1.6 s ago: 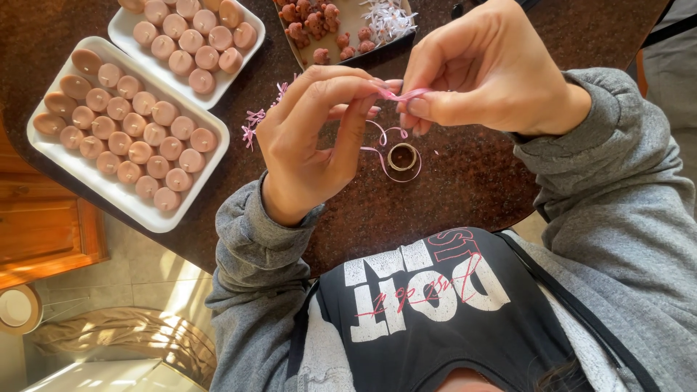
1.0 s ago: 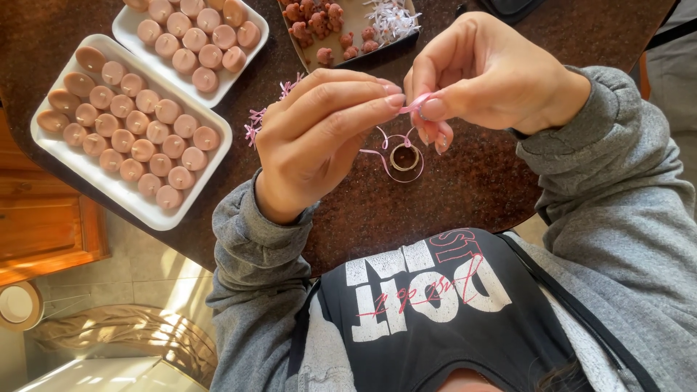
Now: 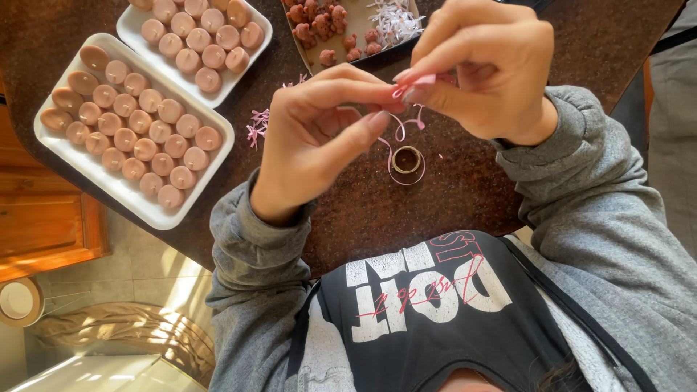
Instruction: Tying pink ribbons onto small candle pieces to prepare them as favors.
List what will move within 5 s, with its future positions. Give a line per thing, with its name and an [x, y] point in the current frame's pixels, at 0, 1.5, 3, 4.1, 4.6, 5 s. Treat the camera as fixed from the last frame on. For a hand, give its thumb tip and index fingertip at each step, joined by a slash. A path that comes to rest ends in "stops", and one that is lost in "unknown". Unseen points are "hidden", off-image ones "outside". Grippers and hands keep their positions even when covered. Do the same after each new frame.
left hand: [389, 115]/[402, 93] [381, 95]/[383, 98] [389, 99]/[388, 101] [383, 98]/[388, 99] [392, 100]/[396, 103] [385, 95]/[387, 100]
right hand: [402, 85]/[404, 77] [406, 95]/[403, 87] [407, 101]/[405, 82] [413, 95]/[403, 90] [406, 89]/[414, 93] [417, 73]/[421, 84]

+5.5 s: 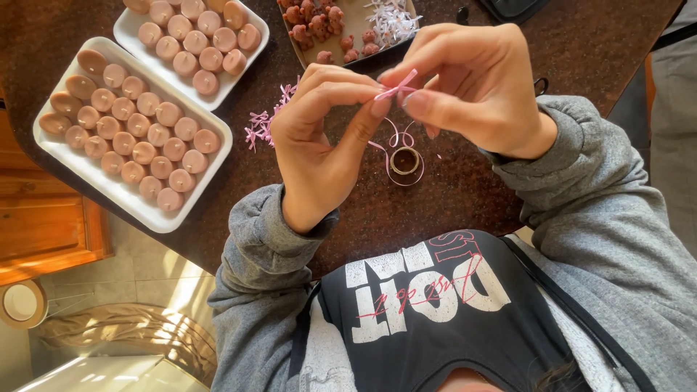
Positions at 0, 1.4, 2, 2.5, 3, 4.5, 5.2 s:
long thin pink ribbon: [395, 135] [393, 138] [391, 134] [389, 135] [387, 139] [375, 132] [380, 140]
small pink ribbon bow: [396, 87] [398, 101] [394, 92] [378, 87] [376, 85] [384, 78] [373, 77]
left hand: [387, 98]/[384, 100] [382, 102]/[389, 102] [391, 106]/[395, 90] [372, 98]/[380, 96] [370, 94]/[373, 93] [347, 78]/[374, 79] [371, 86]/[372, 83]
right hand: [400, 97]/[387, 76] [387, 108]/[398, 105] [387, 88]/[409, 98] [388, 84]/[386, 86] [393, 85]/[395, 87] [387, 72]/[394, 81] [383, 87]/[387, 99]

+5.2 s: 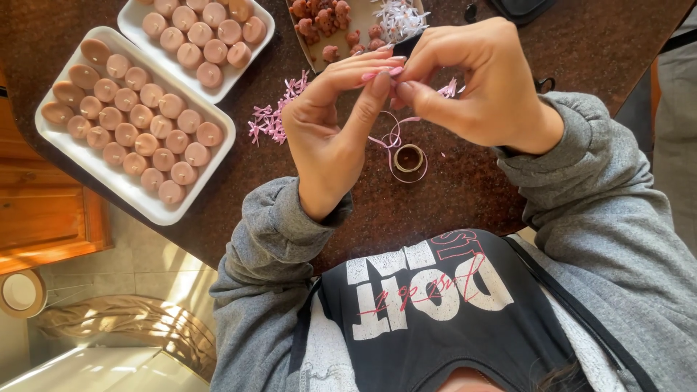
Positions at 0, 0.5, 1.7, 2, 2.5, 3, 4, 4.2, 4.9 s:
long thin pink ribbon: [391, 136] [387, 132] [382, 128] [389, 135] [382, 119] [383, 122] [377, 131] [382, 149] [368, 144]
small pink ribbon bow: [387, 73] [370, 83] [373, 129] [374, 133] [364, 129] [361, 135] [365, 202] [368, 203] [339, 154]
black metal wick trimmer: [501, 48] [501, 48] [501, 48] [501, 48] [501, 48] [512, 47] [319, 190] [327, 176] [380, 162]
left hand: [385, 81]/[387, 78] [354, 86]/[358, 88] [353, 115]/[360, 106] [375, 134]/[370, 113] [365, 132]/[352, 113] [360, 133]/[350, 119] [367, 191]/[355, 178] [373, 199]/[363, 185] [336, 160]/[325, 149]
right hand: [395, 83]/[399, 96] [386, 79]/[396, 82] [378, 114]/[386, 112] [379, 121]/[390, 120] [530, 72]/[547, 43] [555, 84]/[551, 67] [385, 184]/[382, 171] [399, 185]/[397, 168] [480, 202]/[463, 185]

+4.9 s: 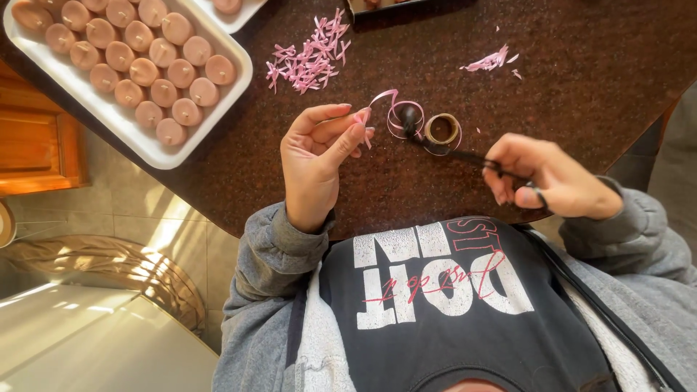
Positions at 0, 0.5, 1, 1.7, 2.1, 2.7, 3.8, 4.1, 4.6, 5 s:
long thin pink ribbon: [401, 115] [411, 118] [410, 120] [411, 118] [411, 118] [421, 130] stops
small pink ribbon bow: [364, 122] [374, 138] [373, 137] [374, 137] [374, 137] [372, 139] [340, 105] [345, 104] [438, 93] [487, 75]
black metal wick trimmer: [468, 158] [447, 154] [438, 156] [434, 157] [434, 157] [435, 162] [605, 43] [580, 45] [582, 59] [615, 10]
left hand: [360, 129]/[348, 113] [372, 141]/[358, 118] [376, 141]/[357, 114] [374, 143]/[355, 114] [374, 143]/[358, 115] [381, 143]/[366, 117] [333, 102]/[331, 94] [346, 104]/[346, 97] [441, 94]/[426, 78] [482, 92]/[468, 72]
right hand: [512, 198]/[490, 174] [492, 194]/[474, 180] [477, 196]/[475, 183] [473, 196]/[471, 186] [482, 198]/[470, 187] [473, 200]/[470, 190] [593, 74]/[619, 77] [570, 82]/[593, 84] [499, 119]/[519, 94] [490, 77]/[521, 70]

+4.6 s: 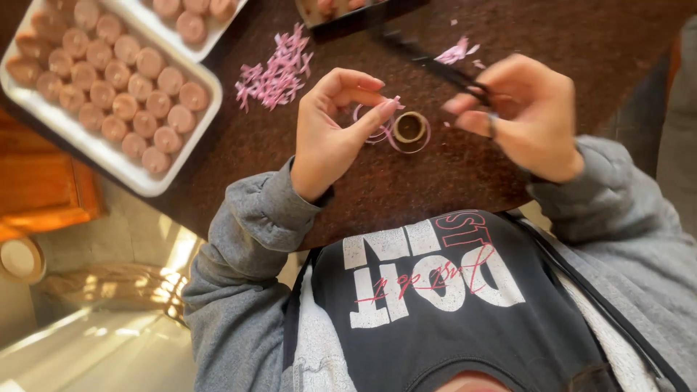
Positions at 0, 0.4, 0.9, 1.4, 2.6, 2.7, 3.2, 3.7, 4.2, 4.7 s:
small pink ribbon bow: [393, 103] [434, 81] [435, 82] [435, 107] [398, 62] [399, 58] [402, 60] [403, 61] stops
black metal wick trimmer: [438, 70] [423, 31] [410, 38] [377, 66] [477, 124] [475, 121] [473, 122] [475, 123] stops
left hand: [396, 104]/[379, 91] [430, 97]/[415, 81] [431, 96]/[412, 85] [437, 118]/[437, 113] [401, 70]/[399, 71] [401, 67]/[398, 77] [405, 67]/[405, 76] [407, 71]/[406, 77] [407, 73]/[407, 79] [411, 76]/[407, 80]
right hand: [459, 119]/[475, 93] [440, 81]/[467, 71] [435, 84]/[465, 70] [440, 93]/[459, 66] [531, 176]/[504, 124] [525, 175]/[502, 125] [521, 175]/[502, 127] [522, 170]/[508, 143] [523, 170]/[509, 145] [528, 177]/[506, 143]

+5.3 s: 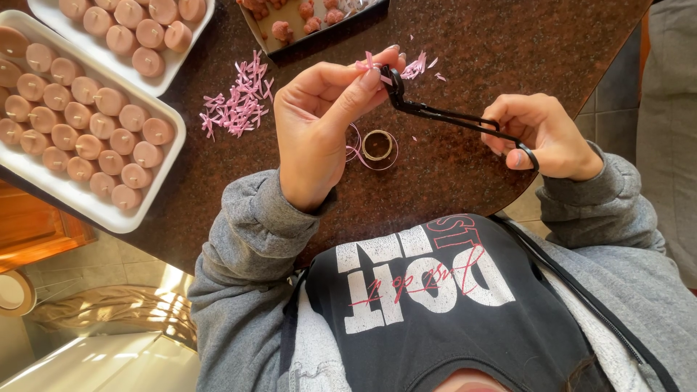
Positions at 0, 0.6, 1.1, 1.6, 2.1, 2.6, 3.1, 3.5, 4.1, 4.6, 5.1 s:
long thin pink ribbon: [356, 148] [356, 148] [356, 148] [356, 148] [356, 148] [347, 139] [347, 154] [325, 185] [325, 169] [345, 131] [334, 170]
small pink ribbon bow: [369, 65] [373, 68] [388, 73] [265, 140] [272, 137] [272, 137] [272, 137] [272, 137] hidden hidden hidden
black metal wick trimmer: [454, 119] [453, 122] [461, 112] [503, 35] [509, 15] [473, 32] stops
left hand: [375, 77]/[374, 80] [378, 80]/[376, 84] [391, 82]/[389, 85] [272, 142]/[268, 144] [283, 128]/[268, 125] [353, 132]/[337, 138] [308, 173]/[295, 174] [250, 262]/[244, 258] [349, 157]/[335, 168] [325, 143]/[327, 141] [333, 145]/[334, 147]
right hand: [507, 161]/[490, 138] [497, 161]/[495, 150] [491, 140]/[495, 152] [516, 70]/[537, 60] [512, 54]/[549, 11] [369, 133]/[366, 118] [412, 139]/[421, 130] [424, 119]/[437, 111] [402, 145]/[355, 92] [402, 48]/[424, 51] [371, 117]/[346, 70]

